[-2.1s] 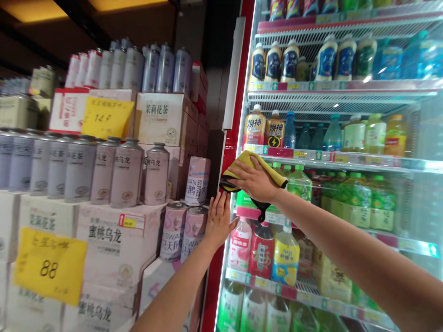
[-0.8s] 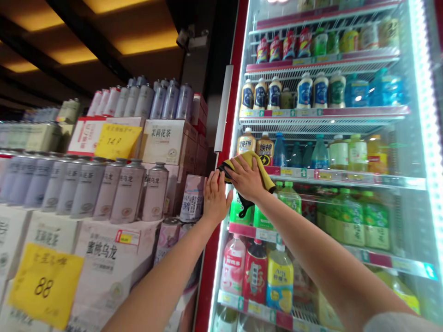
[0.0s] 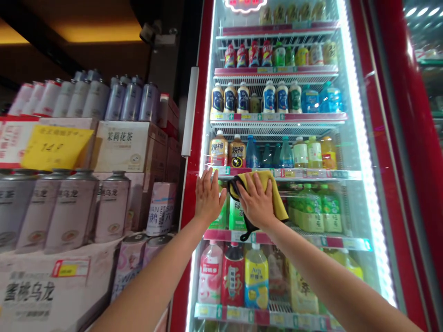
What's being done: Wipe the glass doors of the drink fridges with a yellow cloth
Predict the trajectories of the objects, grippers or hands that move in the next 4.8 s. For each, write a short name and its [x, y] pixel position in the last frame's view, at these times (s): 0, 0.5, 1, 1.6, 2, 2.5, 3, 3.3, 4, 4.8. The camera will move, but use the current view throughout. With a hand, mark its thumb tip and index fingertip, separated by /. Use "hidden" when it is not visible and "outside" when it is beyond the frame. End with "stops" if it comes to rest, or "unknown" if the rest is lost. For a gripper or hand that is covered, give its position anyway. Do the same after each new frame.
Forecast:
yellow cloth with black trim: [262, 194] [284, 199] [305, 187] [339, 184] [353, 179] [365, 181] [381, 187] [384, 175] [388, 189] [387, 178]
left hand: [225, 189]/[217, 170] [248, 189]/[244, 169] [276, 188]/[274, 167] [279, 189]/[287, 171] [289, 190]/[295, 169] [319, 197]/[319, 174] [325, 198]/[325, 172] [325, 199]/[327, 173] [306, 211]/[308, 184] [314, 197]/[314, 170]
right hand: [241, 193]/[237, 179] [263, 199]/[258, 184] [287, 185]/[284, 170] [317, 178]/[320, 163] [330, 173]/[332, 158] [346, 173]/[352, 158] [361, 177]/[365, 162] [363, 171]/[365, 156] [368, 195]/[359, 184] [373, 183]/[358, 175]

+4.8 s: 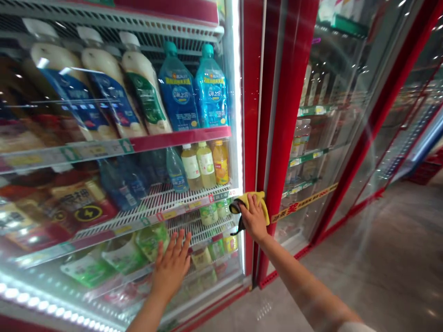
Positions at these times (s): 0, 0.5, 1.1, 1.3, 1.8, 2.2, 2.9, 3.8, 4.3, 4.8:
yellow cloth with black trim: [252, 209] [251, 199] [237, 204] [238, 221] [238, 222] [205, 235] [199, 247] [158, 267] [129, 284] [109, 297]
left hand: [193, 255]/[190, 236] [187, 259]/[189, 231] [179, 256]/[180, 229] [176, 259]/[178, 231] [152, 277]/[155, 246] [137, 281]/[141, 251] [102, 301]/[100, 269] outside/[61, 296] outside/[41, 312] outside
right hand: [243, 214]/[236, 205] [242, 207]/[234, 196] [227, 212]/[219, 199] [230, 225]/[219, 219] [226, 233]/[216, 228] [195, 244]/[184, 236] [184, 253]/[178, 242] [143, 278]/[131, 268] [109, 302]/[92, 297] [86, 317]/[66, 315]

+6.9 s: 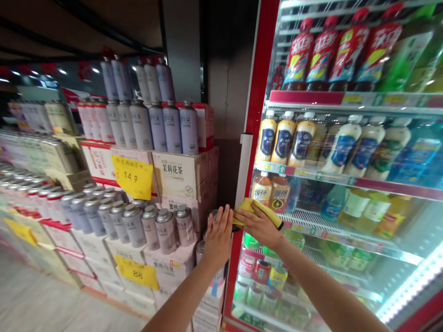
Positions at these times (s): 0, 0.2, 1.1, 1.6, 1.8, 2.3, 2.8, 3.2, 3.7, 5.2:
yellow cloth with black trim: [258, 215] [261, 190] [255, 202] [276, 237] [273, 237] [265, 230] [271, 232] [277, 229] [294, 233] [352, 250]
left hand: [225, 233]/[232, 211] [223, 225]/[229, 202] [220, 220]/[224, 196] [229, 241]/[237, 217] [232, 244]/[241, 223] [233, 241]/[243, 222] [236, 240]/[246, 223] [238, 237]/[248, 220] [251, 238]/[262, 220] [304, 238]/[307, 220]
right hand: [242, 229]/[236, 225] [246, 202]/[236, 197] [245, 209]/[233, 201] [259, 244]/[251, 238] [259, 244]/[250, 236] [251, 234]/[243, 226] [256, 232]/[250, 223] [261, 229]/[257, 220] [277, 232]/[273, 222] [332, 244]/[330, 230]

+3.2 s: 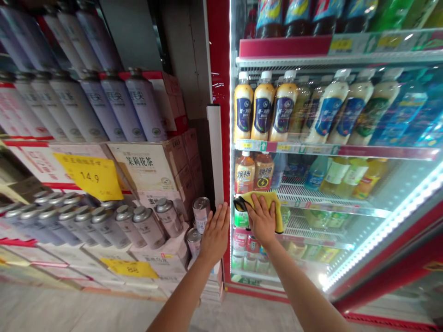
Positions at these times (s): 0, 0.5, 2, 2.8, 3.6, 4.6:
yellow cloth with black trim: [262, 210] [278, 212] [332, 218] [364, 213] [390, 211] [426, 202]
left hand: [222, 227]/[230, 208] [236, 224]/[245, 206] [288, 215]/[290, 198] [313, 215]/[323, 199] [341, 214]/[358, 200] [364, 211]/[385, 199]
right hand: [246, 213]/[241, 204] [262, 213]/[258, 204] [314, 216]/[312, 203] [342, 210]/[344, 200] [372, 210]/[370, 196] [402, 199]/[425, 186]

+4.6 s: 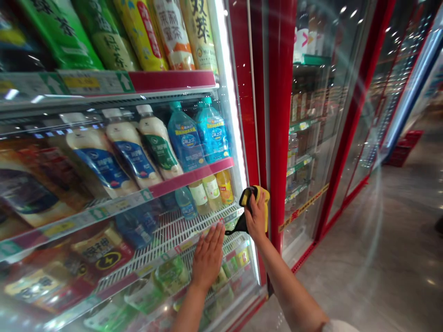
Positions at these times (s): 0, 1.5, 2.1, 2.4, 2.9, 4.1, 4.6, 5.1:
yellow cloth with black trim: [256, 207] [237, 217] [207, 243] [221, 229] [205, 246] [143, 277] [119, 295] [101, 308]
left hand: [222, 246]/[225, 229] [192, 267]/[187, 248] [164, 281]/[152, 264] [149, 292]/[137, 274] [121, 315]/[106, 298] outside outside outside
right hand: [247, 210]/[250, 195] [222, 222]/[219, 208] [198, 250]/[188, 240] [205, 236]/[202, 221] [187, 253]/[183, 240] [118, 293]/[114, 273] [91, 311]/[83, 290] [73, 323]/[65, 301]

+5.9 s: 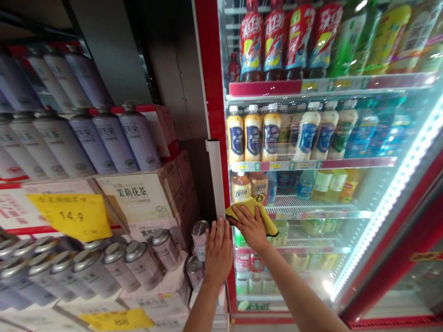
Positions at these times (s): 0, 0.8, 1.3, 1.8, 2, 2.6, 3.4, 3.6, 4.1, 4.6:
yellow cloth with black trim: [252, 219] [246, 197] [254, 195] [250, 183] [251, 213] [257, 207] [290, 197] [280, 205] [290, 201] [303, 198]
left hand: [227, 240]/[228, 223] [225, 236]/[226, 219] [226, 231]/[227, 214] [227, 225]/[225, 208] [228, 224]/[226, 207] [234, 216]/[234, 199] [246, 209]/[251, 190] [245, 206]/[248, 188] [255, 199]/[256, 183] unknown
right hand: [237, 221]/[228, 216] [228, 204]/[221, 198] [238, 197]/[233, 187] [233, 188]/[226, 178] [235, 214]/[227, 207] [242, 207]/[235, 199] [271, 196]/[268, 186] [265, 204]/[260, 195] [275, 200]/[271, 190] [289, 196]/[284, 187]

